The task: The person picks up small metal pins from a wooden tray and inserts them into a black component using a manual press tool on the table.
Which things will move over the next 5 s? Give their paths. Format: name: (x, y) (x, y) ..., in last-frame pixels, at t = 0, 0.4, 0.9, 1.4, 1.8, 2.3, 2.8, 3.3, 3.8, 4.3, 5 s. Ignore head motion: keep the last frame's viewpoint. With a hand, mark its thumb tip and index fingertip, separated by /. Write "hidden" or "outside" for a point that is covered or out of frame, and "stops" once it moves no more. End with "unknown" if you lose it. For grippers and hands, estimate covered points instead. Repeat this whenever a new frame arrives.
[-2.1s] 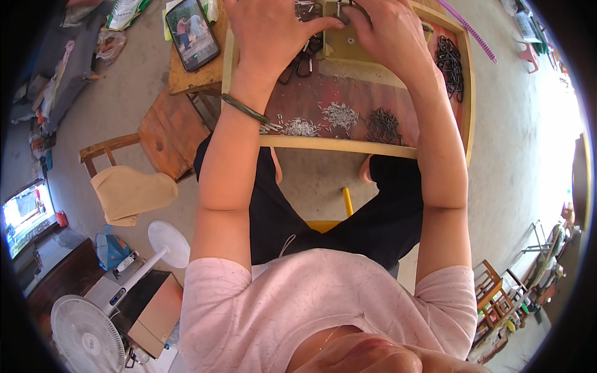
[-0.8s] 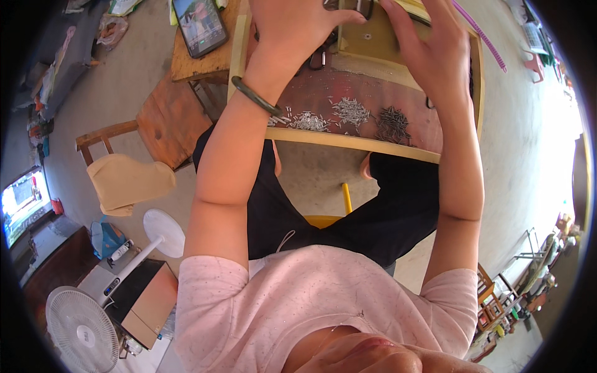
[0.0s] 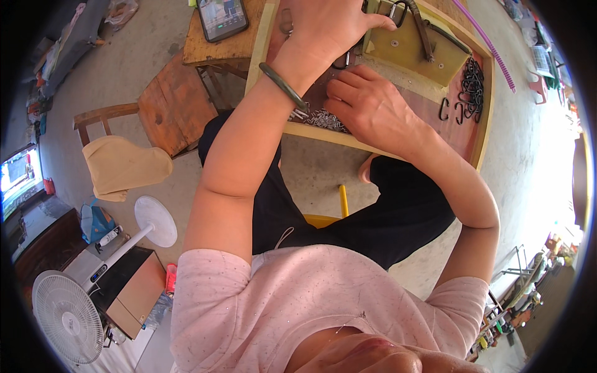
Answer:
dark metal press lever: (418, 24) (419, 22) (418, 21) (419, 18) (409, 0) hidden hidden hidden outside (420, 8) (443, 26)
left hand: (388, 18)/outside (383, 14)/outside (386, 16)/outside (387, 17)/outside (389, 16)/outside (382, 16)/outside (382, 13)/outside (383, 12)/outside (387, 16)/outside (388, 20)/outside outside
right hand: (342, 113)/(341, 107) (333, 105)/(336, 100) (352, 104)/(351, 98) (355, 107)/(349, 95) (400, 30)/(403, 20) (407, 9)/(407, 4) (398, 18)/(404, 10) (398, 21)/(397, 1) (398, 5)/outside outside (394, 47)/(390, 35)

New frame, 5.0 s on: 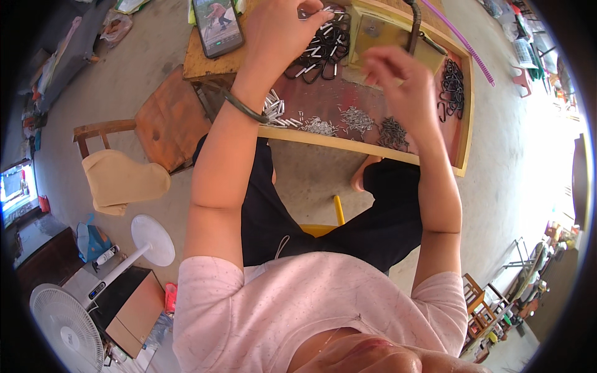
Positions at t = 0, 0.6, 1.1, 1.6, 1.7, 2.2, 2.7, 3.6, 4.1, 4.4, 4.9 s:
small silver tube: hidden hidden hidden hidden hidden (377, 89) (374, 77) (380, 92) (382, 92) (375, 86) hidden
left hand: (328, 10)/(316, 8) (302, 11)/(286, 17) (326, 39)/(317, 33) (337, 52)/(328, 46) (340, 56)/(333, 50) (365, 92)/(367, 84) (371, 81)/(373, 72) (377, 95)/(376, 88) (380, 96)/(380, 89) (372, 91)/(374, 88) (348, 67)/(347, 65)
right hand: (376, 56)/(372, 45) (300, 106)/(297, 103) (329, 112)/(324, 106) (326, 121)/(322, 117) (340, 118)/(335, 113) (386, 88)/(383, 81) (394, 113)/(391, 109) (390, 105)/(388, 102) (394, 97)/(392, 90) (385, 92)/(384, 82) (352, 113)/(350, 109)

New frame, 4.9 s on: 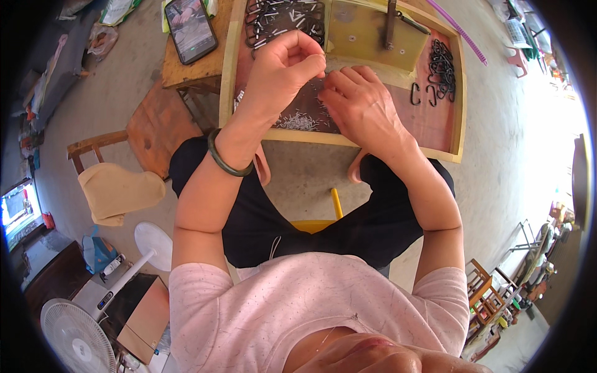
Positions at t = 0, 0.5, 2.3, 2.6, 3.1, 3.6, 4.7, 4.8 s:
small silver tube: hidden hidden (321, 65) (325, 67) (340, 72) (339, 69) (344, 9) (345, 8)
left hand: (321, 57)/(320, 55) (322, 64)/(319, 59) (322, 69)/(319, 61) (324, 71)/(323, 64) (330, 75)/(332, 69) (328, 71)/(330, 63) (310, 20)/(304, 6) (310, 20)/(305, 8)
right hand: (333, 105)/(331, 101) (325, 104)/(328, 105) (345, 67)/(343, 63) (343, 65)/(338, 67) (343, 71)/(338, 75) (345, 65)/(341, 65) (356, 1)/(349, 3) (356, 3)/(347, 2)

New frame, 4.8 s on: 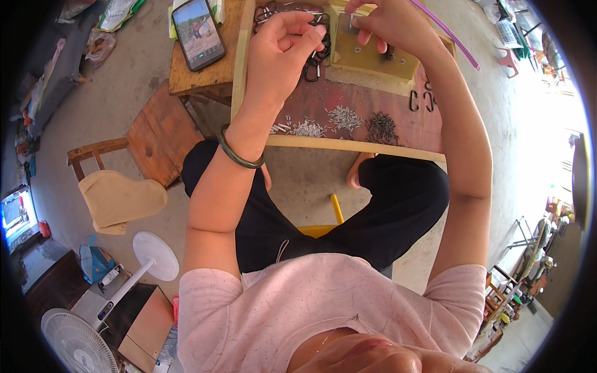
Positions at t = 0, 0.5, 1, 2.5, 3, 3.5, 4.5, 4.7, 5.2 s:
black carabiner: (413, 101) (411, 95) (383, 68) (356, 18) (355, 20) (357, 17) (356, 25) stops
left hand: (320, 31)/(313, 19) (340, 38)/(329, 24) (377, 77)/(373, 62) (350, 26)/(335, 23) (348, 28)/(331, 32) (349, 32)/(323, 44) (339, 26)/outside (336, 25)/outside (341, 26)/outside
right hand: (361, 15)/(351, 14) (409, 102)/(413, 103) (387, 77)/(385, 69) (361, 34)/(364, 4) (360, 35)/(363, 1) (373, 14)/outside (365, 20)/outside (365, 20)/outside (369, 20)/outside

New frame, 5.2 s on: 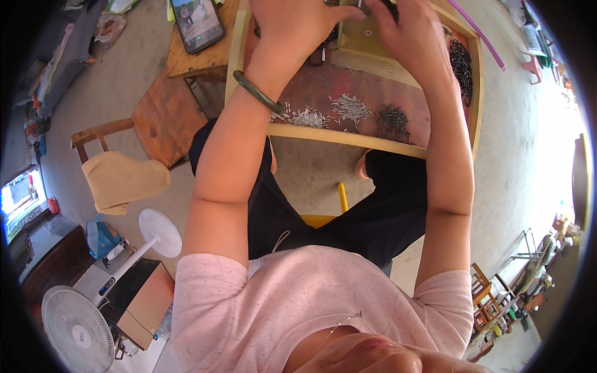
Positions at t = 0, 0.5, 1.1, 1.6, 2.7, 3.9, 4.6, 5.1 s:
dark metal press lever: hidden (391, 10) (389, 9) hidden hidden outside outside outside
right hand: (380, 0)/outside (324, 105)/(320, 101) (315, 111)/(317, 107) outside outside outside (371, 1)/outside outside

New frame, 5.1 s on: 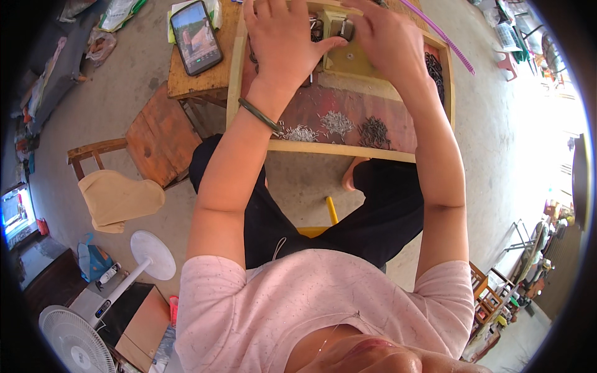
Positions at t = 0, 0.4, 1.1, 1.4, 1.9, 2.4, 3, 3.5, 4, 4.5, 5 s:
black carabiner: (346, 30) (343, 61) hidden hidden hidden hidden hidden hidden hidden hidden hidden
dark metal press lever: (373, 17) (386, 17) hidden hidden hidden hidden hidden hidden hidden hidden hidden
small silver tube: (342, 28) (343, 55) hidden hidden hidden hidden hidden hidden hidden hidden hidden
small silver tube: hidden hidden hidden hidden (337, 95) (351, 76) (354, 80) (361, 91) (359, 88) hidden hidden
left hand: (339, 37)/outside (313, 13)/outside (266, 31)/(259, 38) (274, 33)/(269, 42) (329, 97)/(324, 89) (345, 80)/(350, 71) (353, 85)/(350, 78) (359, 94)/(359, 88) (357, 89)/(357, 87) (334, 76)/(334, 74) (338, 79)/(338, 76)
right hand: (365, 19)/(364, 10) (353, 49)/(348, 46) (268, 117)/(267, 113) (275, 110)/(271, 104) (346, 101)/(344, 88) (375, 115)/(375, 115) (370, 117)/(370, 114) (370, 86)/(367, 82) (362, 89)/(363, 84) (364, 129)/(363, 125) (360, 126)/(361, 126)

